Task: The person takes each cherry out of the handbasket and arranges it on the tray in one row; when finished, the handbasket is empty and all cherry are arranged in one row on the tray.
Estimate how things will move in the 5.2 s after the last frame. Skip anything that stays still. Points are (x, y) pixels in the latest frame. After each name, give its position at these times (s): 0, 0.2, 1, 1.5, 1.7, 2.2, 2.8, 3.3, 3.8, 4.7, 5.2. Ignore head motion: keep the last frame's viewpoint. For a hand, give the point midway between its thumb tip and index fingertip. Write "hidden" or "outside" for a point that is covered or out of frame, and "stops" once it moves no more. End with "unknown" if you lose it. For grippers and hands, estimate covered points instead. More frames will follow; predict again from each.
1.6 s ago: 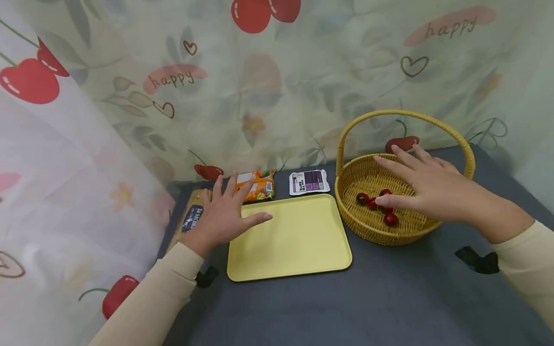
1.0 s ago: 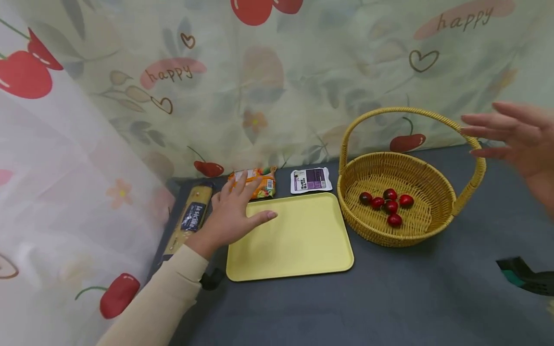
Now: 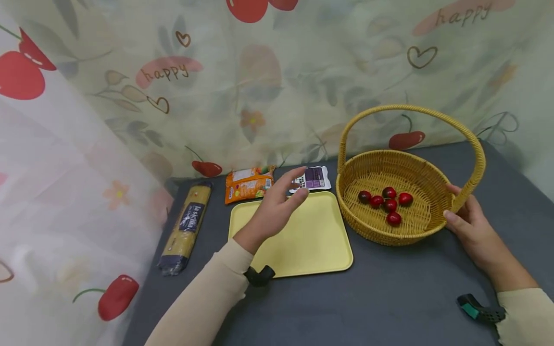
red cherry: (364, 197) (364, 197) (364, 197) (364, 197) (366, 192) (370, 181) (375, 168) (367, 175) (338, 182) (331, 223) (336, 233)
left hand: (307, 177) (316, 171) (355, 148) (370, 162) (369, 178) (373, 189) (376, 168) (372, 171) (342, 182) (334, 222) (339, 232)

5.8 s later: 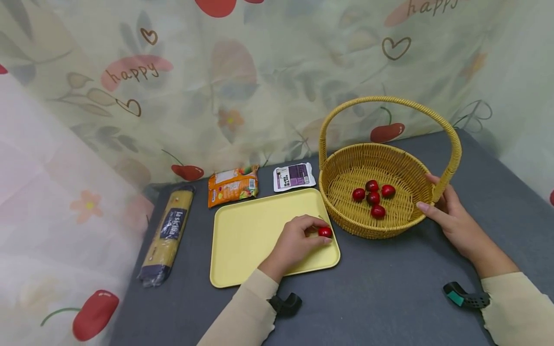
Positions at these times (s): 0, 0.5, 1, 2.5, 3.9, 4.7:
red cherry: (358, 194) (358, 194) (358, 194) (358, 194) hidden (362, 162)
left hand: (328, 231) (326, 225) (316, 209) (355, 149) (360, 184) (364, 160)

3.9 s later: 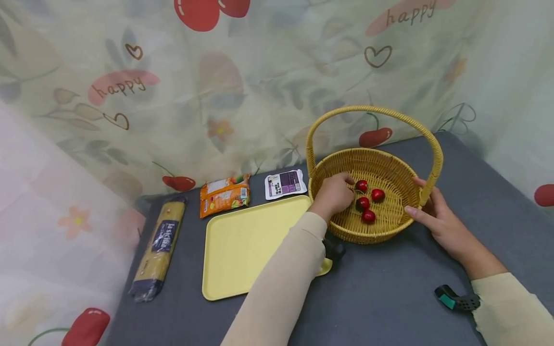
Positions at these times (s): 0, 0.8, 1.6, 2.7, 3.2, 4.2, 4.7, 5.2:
red cherry: hidden (351, 167) (324, 184) (296, 226) (297, 236) (300, 240) stops
left hand: (350, 189) (353, 165) (326, 181) (300, 222) (301, 232) (302, 238) (303, 239) (297, 227)

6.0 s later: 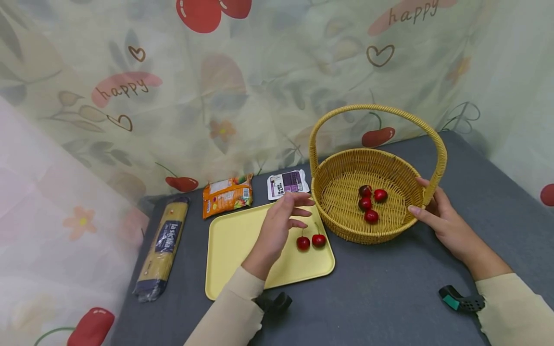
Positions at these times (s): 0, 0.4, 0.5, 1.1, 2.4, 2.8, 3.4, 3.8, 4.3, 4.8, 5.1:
red cherry: (365, 191) (365, 191) (365, 191) (365, 191) (358, 178) (362, 172) (354, 183) (334, 198) (301, 219) (283, 237) (287, 242)
left hand: (303, 193) (330, 171) (336, 167) (359, 156) (361, 178) (364, 173) (358, 182) (338, 195) (304, 214) (288, 232) (291, 238)

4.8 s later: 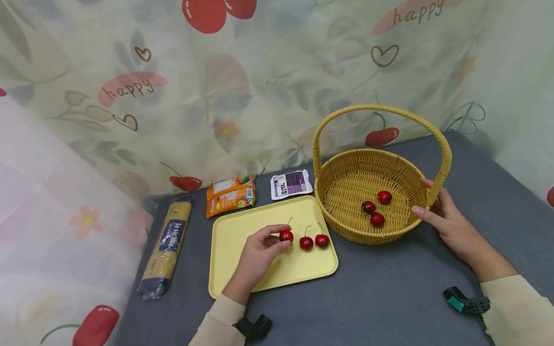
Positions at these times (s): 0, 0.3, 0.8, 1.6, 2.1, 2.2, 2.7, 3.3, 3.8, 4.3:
red cherry: (286, 236) (290, 242) stops
left hand: (291, 232) (294, 238) (296, 243) (284, 223) (299, 189) (307, 184) (347, 165) (376, 164) (388, 194) (383, 194)

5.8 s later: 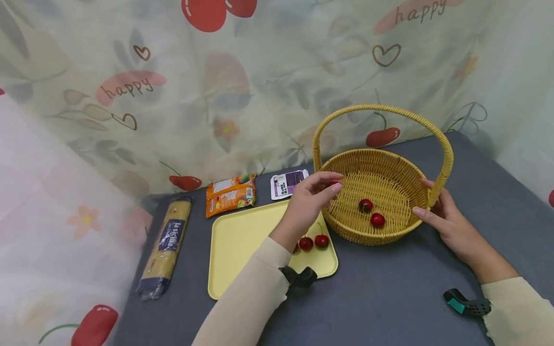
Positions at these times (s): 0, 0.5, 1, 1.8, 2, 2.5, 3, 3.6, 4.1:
red cherry: (335, 183) (317, 201) (287, 218) (271, 238) (272, 242) (274, 246) (277, 248) stops
left hand: (339, 182) (316, 198) (288, 212) (275, 233) (277, 237) (280, 242) (282, 245) (282, 244) (271, 228)

